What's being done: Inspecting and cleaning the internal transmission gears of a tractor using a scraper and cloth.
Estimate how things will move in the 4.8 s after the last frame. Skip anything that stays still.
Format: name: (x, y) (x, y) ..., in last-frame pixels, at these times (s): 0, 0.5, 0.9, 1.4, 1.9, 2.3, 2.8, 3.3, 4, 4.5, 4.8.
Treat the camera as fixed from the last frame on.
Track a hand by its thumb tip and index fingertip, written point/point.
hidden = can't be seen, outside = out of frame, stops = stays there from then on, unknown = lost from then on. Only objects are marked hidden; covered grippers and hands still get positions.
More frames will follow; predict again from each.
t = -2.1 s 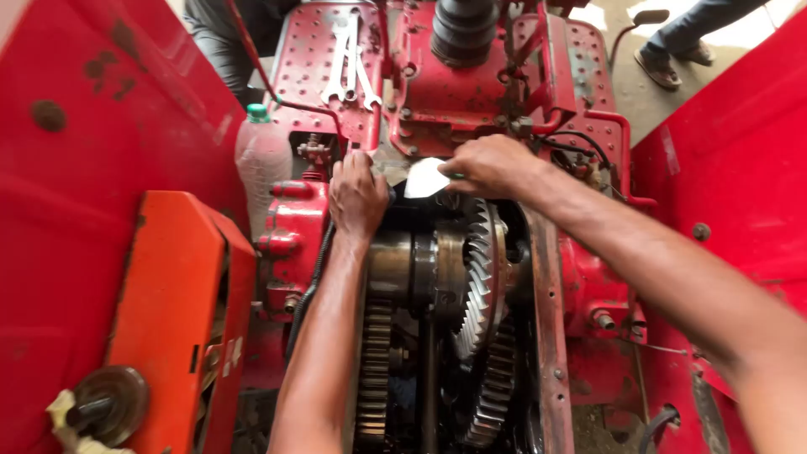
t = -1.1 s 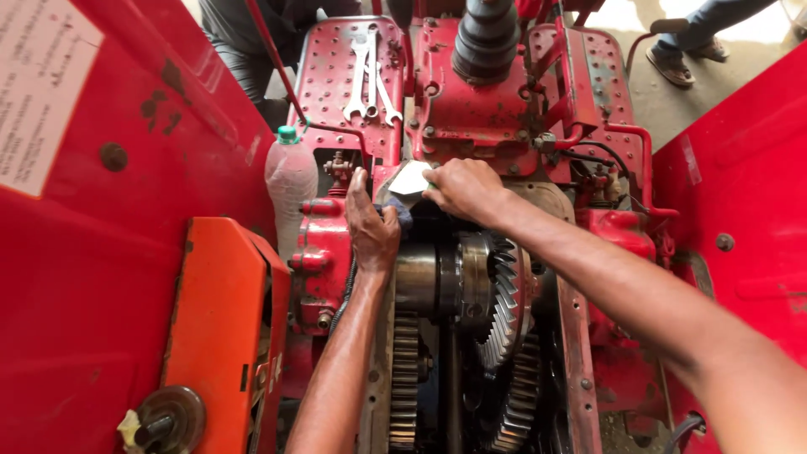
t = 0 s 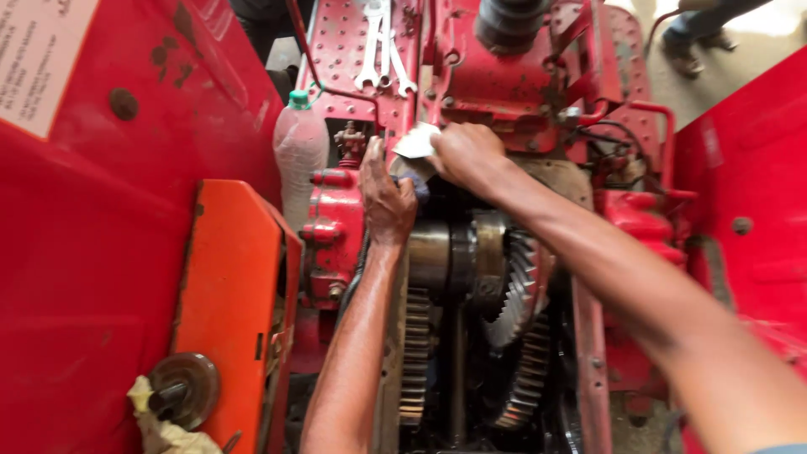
metal scraper with green handle: (421, 141) (420, 140) (432, 158) (415, 146) (522, 168) (506, 168) (496, 169) (490, 164) (551, 168) (559, 175) (563, 179)
dark blue cloth: (415, 184) (420, 196) (416, 187) (417, 186) (420, 192) (421, 194) (420, 193) (423, 191) (425, 192) (539, 240) hidden
left hand: (399, 178)/(377, 140) (402, 180)/(376, 139) (400, 178)/(376, 138) (404, 178)/(378, 138) (409, 183)/(402, 140) (410, 183)/(406, 147) (410, 184)/(407, 147) (413, 182)/(409, 145) (413, 179)/(415, 146) (525, 216)/(534, 197) (542, 218)/(549, 211)
right hand: (428, 161)/(443, 155) (428, 157)/(437, 144) (444, 170)/(455, 163) (428, 162)/(439, 153) (530, 186)/(534, 166) (515, 184)/(522, 169) (510, 183)/(508, 168) (509, 179)/(510, 165) (556, 180)/(581, 179) (553, 174)/(557, 175) (550, 172)/(558, 169)

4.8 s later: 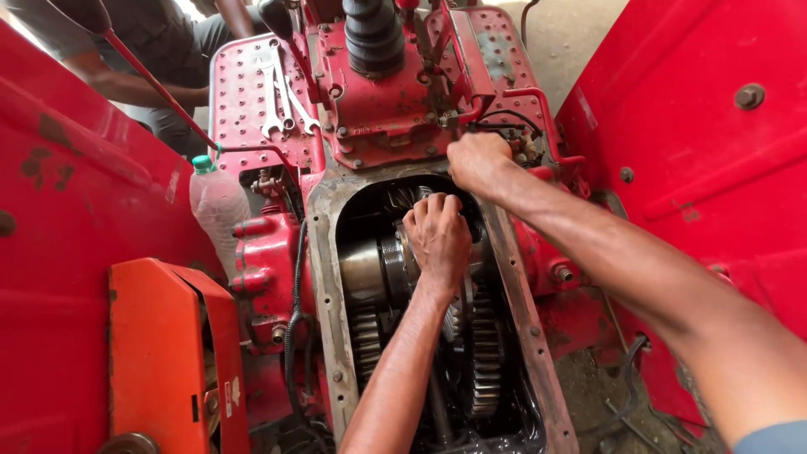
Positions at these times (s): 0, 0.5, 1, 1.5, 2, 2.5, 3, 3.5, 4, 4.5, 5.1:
metal scraper with green handle: (467, 171) (476, 176) (482, 214) (480, 229) (478, 245) (484, 242) (482, 229) (502, 278) (495, 258) (479, 243) (521, 262)
left hand: (452, 213)/(455, 205) (450, 212)/(453, 202) (450, 213)/(453, 207) (463, 215)/(470, 205) (462, 234)/(463, 225) stops
right hand: (455, 168)/(463, 163) (480, 182)/(499, 176) (507, 215)/(511, 217) (509, 243)/(509, 241) (499, 240)/(500, 237) (504, 246)/(514, 248) (494, 228)/(505, 225) (516, 278)/(524, 282) (511, 272)/(508, 268) (500, 245)/(509, 244) (480, 160)/(487, 160)

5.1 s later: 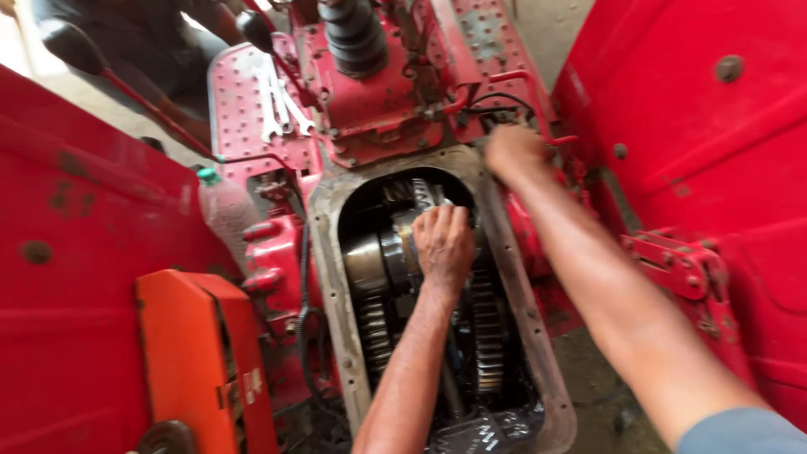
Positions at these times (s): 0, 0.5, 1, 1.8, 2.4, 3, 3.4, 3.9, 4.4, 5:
metal scraper with green handle: (528, 248) (569, 262) (611, 381) (580, 286) (573, 303) (566, 294) (568, 289) (571, 293) (595, 377) (570, 371)
dark blue cloth: hidden hidden (535, 356) (538, 369) (539, 349) (546, 349) (515, 335) (480, 319) (504, 343) (537, 374)
left hand: (461, 223)/(463, 216) (456, 217)/(460, 211) (516, 335)/(522, 322) (526, 344)/(520, 336) (529, 327)/(521, 306) (535, 330)/(537, 304) (550, 306)/(557, 293) (537, 307)/(557, 293) (522, 341)/(531, 321) (522, 347)/(525, 317)
right hand: (481, 150)/(488, 149) (570, 273)/(578, 244) (640, 413)/(632, 389) (571, 301)/(565, 290) (563, 314)/(562, 306) (553, 307)/(555, 305) (559, 308)/(557, 303) (558, 307)/(561, 303) (591, 371)/(577, 358) (573, 373)/(561, 357)

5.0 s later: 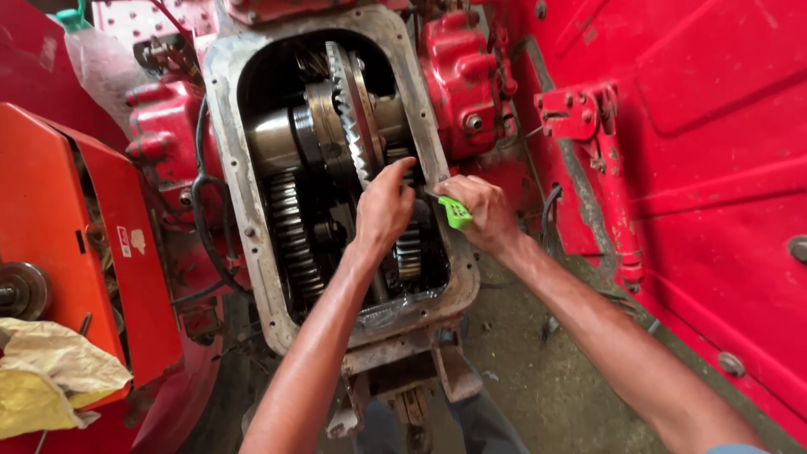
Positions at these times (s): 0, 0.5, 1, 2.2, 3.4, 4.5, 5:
metal scraper with green handle: (448, 206) (434, 303) (433, 319) (445, 315) (416, 331) (369, 322) (312, 314)
dark blue cloth: (419, 212) (346, 297) (277, 366) (364, 390) (354, 389) stops
left hand: (405, 186)/(409, 156) (324, 283)/(332, 254) (253, 356)/(261, 333) (342, 383)/(337, 372) (334, 382)/(330, 372) (326, 390)/(325, 382) (328, 376)/(326, 379)
right hand: (451, 208)/(440, 192) (421, 310)/(420, 298) (410, 320)/(416, 319) (422, 326)/(428, 332) (390, 339)/(400, 346) (353, 334)/(354, 346) (299, 335)/(311, 342)

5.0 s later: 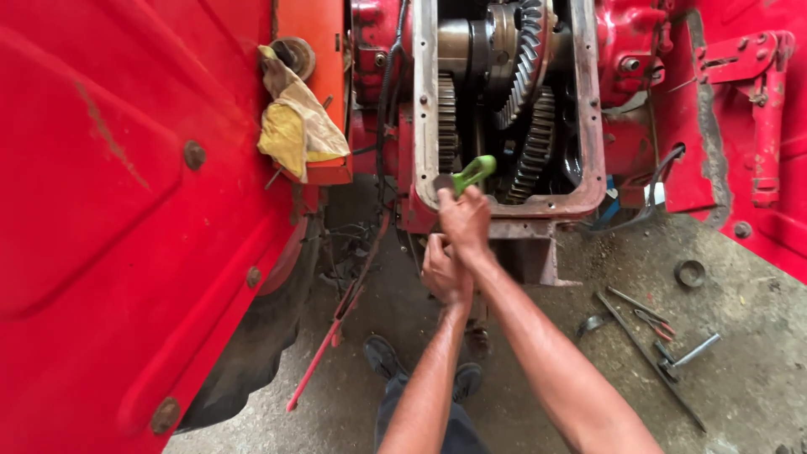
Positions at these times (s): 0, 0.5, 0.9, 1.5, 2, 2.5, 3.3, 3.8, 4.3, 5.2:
metal scraper with green handle: (462, 179) (469, 153) (459, 134) (420, 119) (430, 96) (545, 228) (472, 234) hidden hidden hidden
dark blue cloth: (470, 255) (467, 253) (469, 252) (469, 250) (469, 249) (459, 252) (405, 299) (250, 314) (233, 344) (542, 105)
left hand: (454, 238)/(448, 242) (446, 241)/(448, 237) (445, 239)/(447, 236) (451, 234)/(455, 235) (447, 235)/(450, 233) (438, 245)/(440, 237) (351, 286)/(345, 259) (167, 262)/(166, 233) (172, 270)/(183, 241) (515, 93)/(527, 83)
right hand: (445, 193)/(448, 205) (441, 165)/(444, 169) (427, 153)/(429, 161) (411, 132)/(409, 131) (407, 124)/(410, 129) (523, 235)/(521, 235) (454, 263)/(443, 258) unknown

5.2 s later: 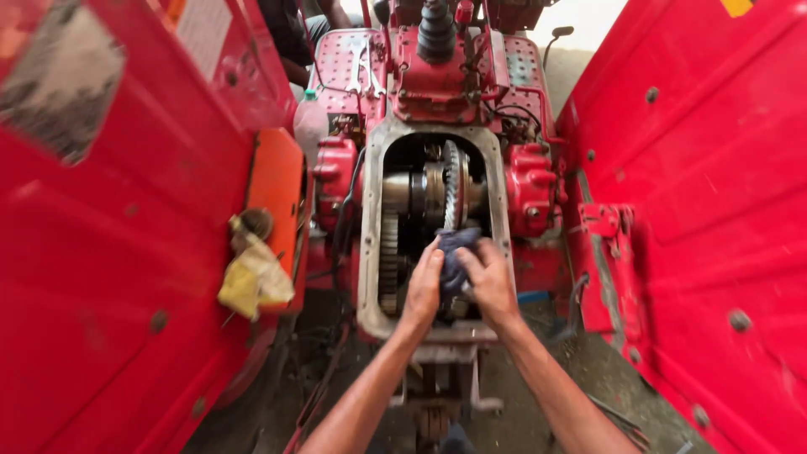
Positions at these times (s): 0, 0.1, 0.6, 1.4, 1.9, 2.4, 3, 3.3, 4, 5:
dark blue cloth: (456, 256) (449, 226) (497, 104) (473, 121) (437, 116) (403, 110) (373, 81) (381, 117) (352, 242) (371, 295)
left hand: (433, 251)/(446, 238) (439, 223)/(448, 215) (412, 144)/(399, 125) (410, 147)/(395, 128) (406, 146)/(386, 122) (397, 147)/(378, 122) (393, 149)/(375, 122) (384, 135)/(366, 119) (347, 158)/(346, 149) (346, 252)/(346, 244)
right hand: (463, 251)/(464, 240) (453, 236)/(445, 221) (493, 118)/(505, 108) (475, 132)/(480, 111) (411, 130)/(416, 128) (400, 126)/(403, 120) (380, 80)/(378, 78) (386, 131)/(383, 119) (353, 249)/(351, 242) (377, 304)/(376, 295)

